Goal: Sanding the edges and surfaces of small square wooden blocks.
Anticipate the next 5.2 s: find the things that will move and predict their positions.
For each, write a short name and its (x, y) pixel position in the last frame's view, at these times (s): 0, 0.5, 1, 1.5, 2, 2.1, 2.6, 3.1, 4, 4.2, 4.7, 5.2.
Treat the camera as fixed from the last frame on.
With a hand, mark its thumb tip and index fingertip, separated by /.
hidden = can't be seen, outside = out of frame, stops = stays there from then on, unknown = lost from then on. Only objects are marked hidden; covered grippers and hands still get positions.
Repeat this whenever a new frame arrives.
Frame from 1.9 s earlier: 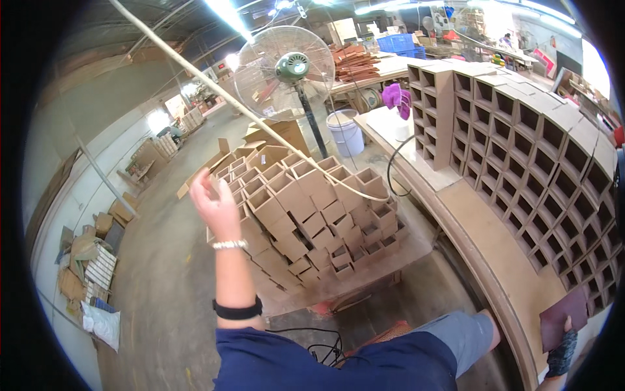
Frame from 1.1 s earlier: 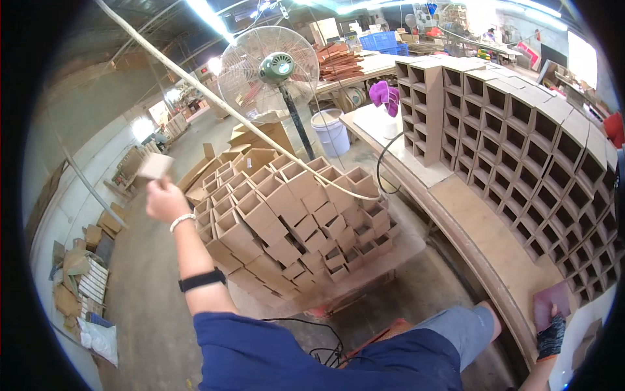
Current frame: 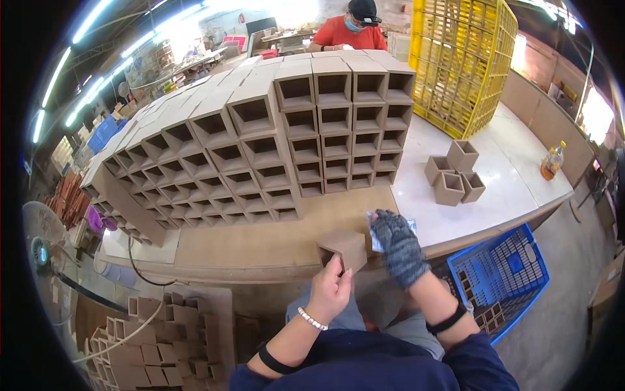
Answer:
small hollow square wooden block: (344, 252) (336, 247) (330, 247) (342, 246) (340, 246) (344, 247) (338, 254) (339, 257) (345, 250) (329, 249) (343, 253) (326, 257)
maroon sandpaper with blue-and-white backing: (391, 232) (369, 241) (360, 253) (388, 228) (386, 227) (380, 233) (372, 252) (393, 230) (385, 231) (355, 265) (391, 231) (359, 261)
left hand: (350, 273)/(346, 257) (349, 264)/(347, 246) (347, 268)/(346, 259) (346, 263)/(347, 242) (345, 264)/(345, 242) (345, 272)/(344, 246) (347, 280)/(345, 269) (344, 272)/(343, 264) (354, 274)/(346, 269) stops
right hand: (366, 239)/(363, 220) (365, 238)/(359, 217) (354, 239)/(347, 222) (370, 232)/(363, 211) (373, 236)/(366, 219) (365, 241)/(357, 225) (365, 249)/(357, 238) (397, 238)/(387, 215) (371, 238)/(368, 224) (353, 254)/(344, 238) (381, 239)/(377, 220) (359, 260)/(351, 239)

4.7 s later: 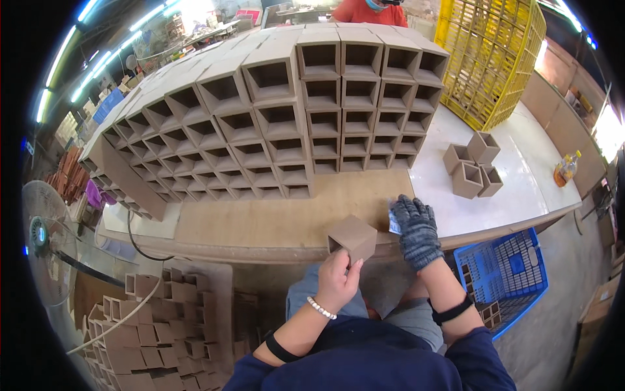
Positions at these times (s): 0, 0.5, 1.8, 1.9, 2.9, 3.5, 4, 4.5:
small hollow square wooden block: (353, 239) (334, 241) (357, 238) (341, 232) (353, 240) (359, 245) (353, 243) (345, 229)
maroon sandpaper with blue-and-white backing: (404, 218) (369, 249) (405, 216) (373, 248) (385, 233) (395, 226) (389, 236) (377, 249)
left hand: (359, 260)/(351, 259) (357, 265)/(352, 259) (365, 261)/(357, 257) (361, 260)/(355, 247) (363, 261)/(361, 249) (363, 264)/(366, 245) (364, 265)/(364, 250) (361, 264)/(356, 258)
right hand: (393, 226)/(391, 206) (370, 248)/(363, 224) (386, 227)/(381, 205) (367, 248)/(360, 226) (373, 239)/(370, 216) (383, 237)/(374, 219) (379, 245)/(371, 219) (372, 245)/(366, 221)

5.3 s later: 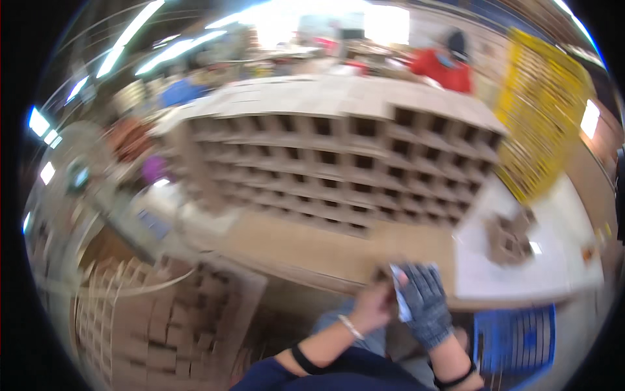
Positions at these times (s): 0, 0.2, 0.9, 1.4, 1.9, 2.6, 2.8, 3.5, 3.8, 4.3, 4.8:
small hollow square wooden block: (385, 281) (419, 273) (419, 280) (415, 278) (401, 277) (403, 276) (415, 274) (416, 283) (416, 280) (401, 276) (407, 279)
maroon sandpaper with blue-and-white backing: (410, 289) (455, 277) (454, 274) (453, 269) (427, 286) (488, 272) (493, 265) (452, 277) (453, 274) (428, 283) (414, 286)
left hand: (398, 297)/(402, 284) (417, 296)/(414, 289) (416, 298)/(409, 295) (415, 296)/(418, 286) (409, 302)/(412, 290) (400, 281)/(404, 269) (411, 289)/(415, 275) (416, 302)/(416, 288) (415, 298)/(416, 288) (409, 303)/(411, 295) (405, 304)/(408, 292)
right hand: (412, 290)/(413, 271) (440, 277)/(445, 262) (450, 277)/(452, 256) (445, 277)/(450, 254) (426, 289)/(427, 265) (477, 287)/(506, 264) (476, 286)/(496, 255) (444, 279)/(448, 259) (443, 278)/(448, 256) (424, 286)/(429, 267) (418, 284)/(423, 266)

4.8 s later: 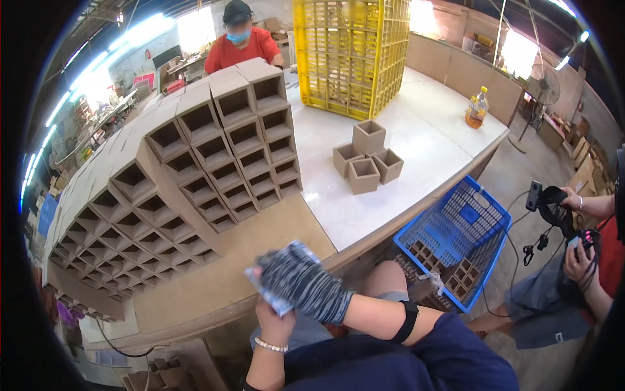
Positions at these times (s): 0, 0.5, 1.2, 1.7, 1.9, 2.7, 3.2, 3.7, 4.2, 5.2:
small hollow square wooden block: (274, 272) (282, 270) (264, 277) (279, 300) (287, 299) (291, 299) (292, 301) (291, 302) (290, 295) (315, 308)
maroon sandpaper with blue-and-white backing: (281, 277) (328, 232) (318, 251) (329, 303) (329, 299) (338, 299) (338, 300) (344, 301) (336, 291) (344, 307)
left hand: (292, 293)/(286, 282) (295, 290)/(288, 279) (250, 286)/(247, 272) (249, 288)/(268, 282) (254, 288)/(274, 283) (259, 292)/(280, 287) (265, 288)/(284, 283) (271, 288)/(286, 281) (273, 284)/(285, 276) (298, 298)/(312, 297)
right hand: (283, 272)/(275, 254) (313, 240)/(307, 224) (322, 255)/(315, 238) (482, 286)/(481, 267) (546, 282)/(540, 260) (548, 287)/(546, 261) (551, 287)/(548, 259) (367, 296)/(371, 273) (340, 290)/(332, 274) (337, 309)/(329, 302)

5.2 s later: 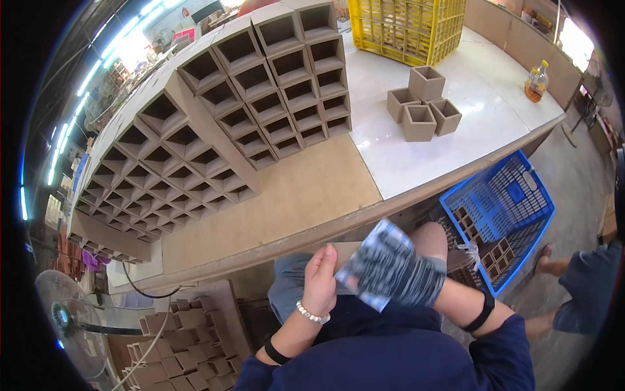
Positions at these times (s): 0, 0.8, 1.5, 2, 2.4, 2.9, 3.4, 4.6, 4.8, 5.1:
small hollow square wooden block: (344, 262) (349, 269) (341, 264) (333, 261) (337, 267) (333, 258) (329, 247) (334, 258) (330, 258) (324, 244)
maroon sandpaper with blue-and-white backing: (375, 264) (386, 244) (390, 236) (361, 268) (380, 240) (402, 217) (363, 273) (386, 224) (364, 248) (350, 268)
left hand: (327, 249)/(343, 249) (331, 249)/(347, 252) (318, 253)/(329, 253) (308, 254)/(329, 245) (304, 249)/(331, 242) (296, 248)/(319, 237) (306, 247)/(328, 234) (332, 279)/(323, 248) (331, 280)/(324, 250) (327, 276)/(322, 247)
right hand: (366, 265)/(360, 256) (373, 262)/(369, 249) (382, 240)/(377, 230) (354, 264)/(346, 246) (371, 244)/(363, 227) (412, 223)/(402, 200) (362, 285)/(345, 274) (375, 237)/(372, 212) (358, 252)/(346, 231) (353, 267)/(339, 244)

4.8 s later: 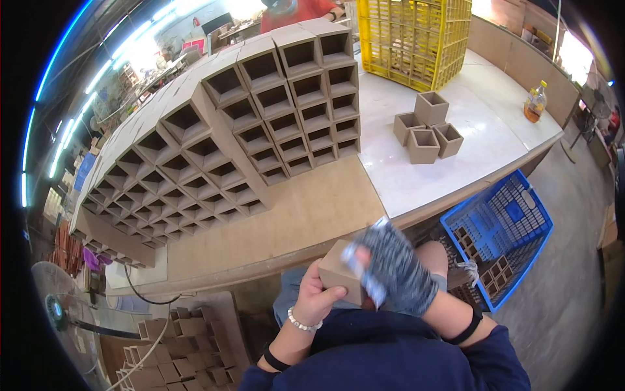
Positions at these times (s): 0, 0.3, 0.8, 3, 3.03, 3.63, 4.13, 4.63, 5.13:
small hollow square wooden block: (340, 270) (334, 256) (333, 259) (345, 242) (351, 236) (395, 107) (404, 110) (410, 113) (410, 113)
maroon sandpaper with blue-and-white backing: (371, 261) (359, 278) (393, 237) (413, 218) (421, 212) (383, 205) (384, 204) (384, 205) (390, 207)
left hand: (340, 290)/(334, 262) (336, 286)/(332, 260) (306, 270)/(317, 245) (351, 245)/(351, 227) (353, 242)/(352, 222) (398, 123)/(399, 108) (406, 122)/(407, 111) (351, 155)/(349, 138) (262, 247)/(258, 254)
right hand: (366, 265)/(356, 244) (361, 278)/(350, 255) (392, 243)/(388, 217) (417, 219)/(414, 198) (420, 217)/(418, 196) (386, 209)/(379, 196) (385, 210)/(378, 195) (388, 211)/(381, 195) (390, 216)/(386, 197)

